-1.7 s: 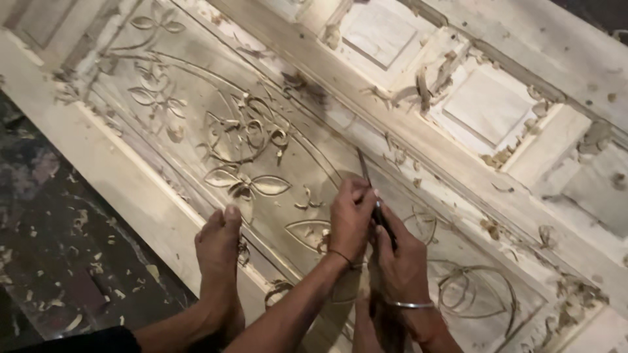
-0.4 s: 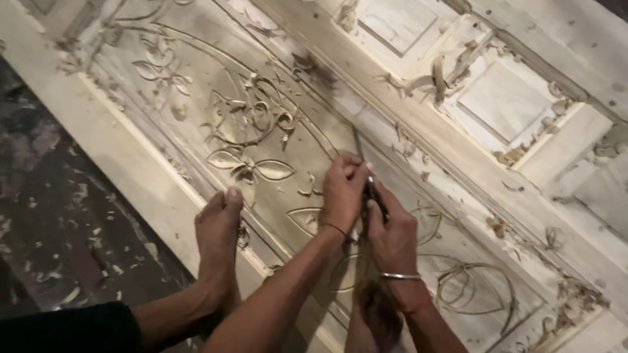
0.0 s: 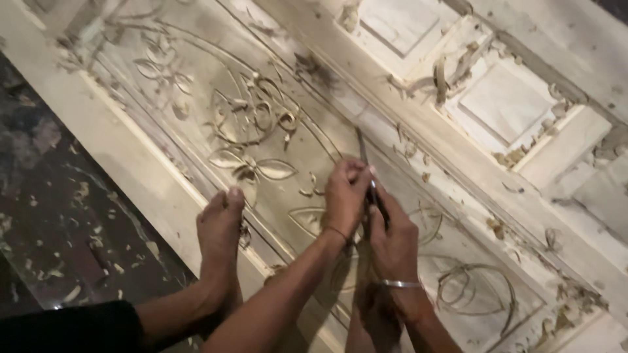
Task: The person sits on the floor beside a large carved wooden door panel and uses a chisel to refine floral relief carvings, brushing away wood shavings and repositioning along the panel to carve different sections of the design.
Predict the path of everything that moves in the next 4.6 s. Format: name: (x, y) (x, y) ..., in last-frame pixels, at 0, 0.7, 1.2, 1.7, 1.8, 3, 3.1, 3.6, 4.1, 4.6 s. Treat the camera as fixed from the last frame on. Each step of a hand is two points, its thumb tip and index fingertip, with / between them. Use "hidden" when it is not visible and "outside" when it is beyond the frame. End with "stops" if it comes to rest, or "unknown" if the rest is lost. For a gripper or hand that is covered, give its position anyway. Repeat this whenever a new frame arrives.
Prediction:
steel wood chisel with dark handle: (371, 183) (376, 186) (377, 185) (377, 183) (373, 178) (370, 172) (372, 175) (382, 186) (390, 186) (383, 188)
left hand: (370, 168)/(363, 168) (377, 174)/(370, 174) (374, 169)/(368, 169) (374, 165)/(367, 166) (374, 165)/(367, 166) (371, 159)/(367, 166) (370, 159)/(366, 165) (343, 134)/(334, 116) (359, 142)/(344, 120) (361, 153)/(358, 137)
right hand: (375, 208)/(379, 184) (381, 211)/(387, 189) (379, 208)/(384, 184) (379, 205)/(384, 182) (379, 204)/(384, 181) (375, 199)/(379, 177) (376, 198)/(380, 176) (385, 213)/(390, 190) (391, 220)/(396, 197) (386, 218)/(390, 195)

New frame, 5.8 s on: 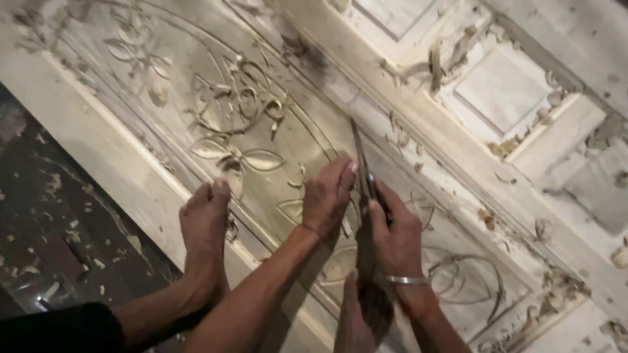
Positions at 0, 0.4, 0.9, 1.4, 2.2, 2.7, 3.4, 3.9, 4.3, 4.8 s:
steel wood chisel with dark handle: (369, 176) (370, 178) (383, 194) (539, 254) (505, 352) (477, 293) (496, 333) (501, 341) (509, 346) (504, 334)
left hand: (353, 166)/(353, 167) (352, 163)/(350, 171) (342, 158)/(341, 149) (436, 260)/(452, 242) (440, 277)/(467, 272) (454, 298)/(474, 290) (436, 325)/(462, 320) (432, 323)/(462, 321) (432, 321)/(459, 318) (433, 320)/(457, 314)
right hand: (371, 199)/(375, 173) (375, 210)/(379, 185) (386, 227)/(391, 205) (513, 287)/(519, 267) outside (470, 327)/(473, 311) outside/(513, 348) outside outside/(522, 352) outside/(519, 340)

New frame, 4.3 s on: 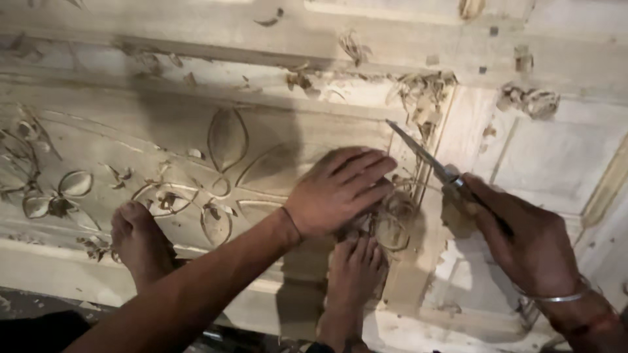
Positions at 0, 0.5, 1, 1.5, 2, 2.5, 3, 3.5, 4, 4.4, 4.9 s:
steel wood chisel with dark handle: (448, 176) (436, 169) (420, 164) (424, 167) (429, 166) (410, 159) (423, 160) (420, 154) (423, 153) (411, 144) (439, 143)
left hand: (364, 202)/(387, 183) (367, 199)/(386, 180) (370, 199)/(392, 179) (369, 199)/(393, 180) (371, 194)/(393, 176) (369, 198)/(388, 178) (334, 189)/(337, 155) (340, 187)/(338, 156) (337, 187)/(337, 154) (337, 185)/(337, 152) (346, 196)/(354, 200)
right hand: (465, 206)/(463, 173) (455, 196)/(454, 165) (449, 197)/(448, 167) (449, 201)/(448, 170) (439, 192)/(439, 162) (431, 190)/(428, 160) (442, 185)/(439, 156) (444, 181)/(441, 151) (437, 172)/(436, 143) (434, 169)/(432, 137) (444, 182)/(444, 159)

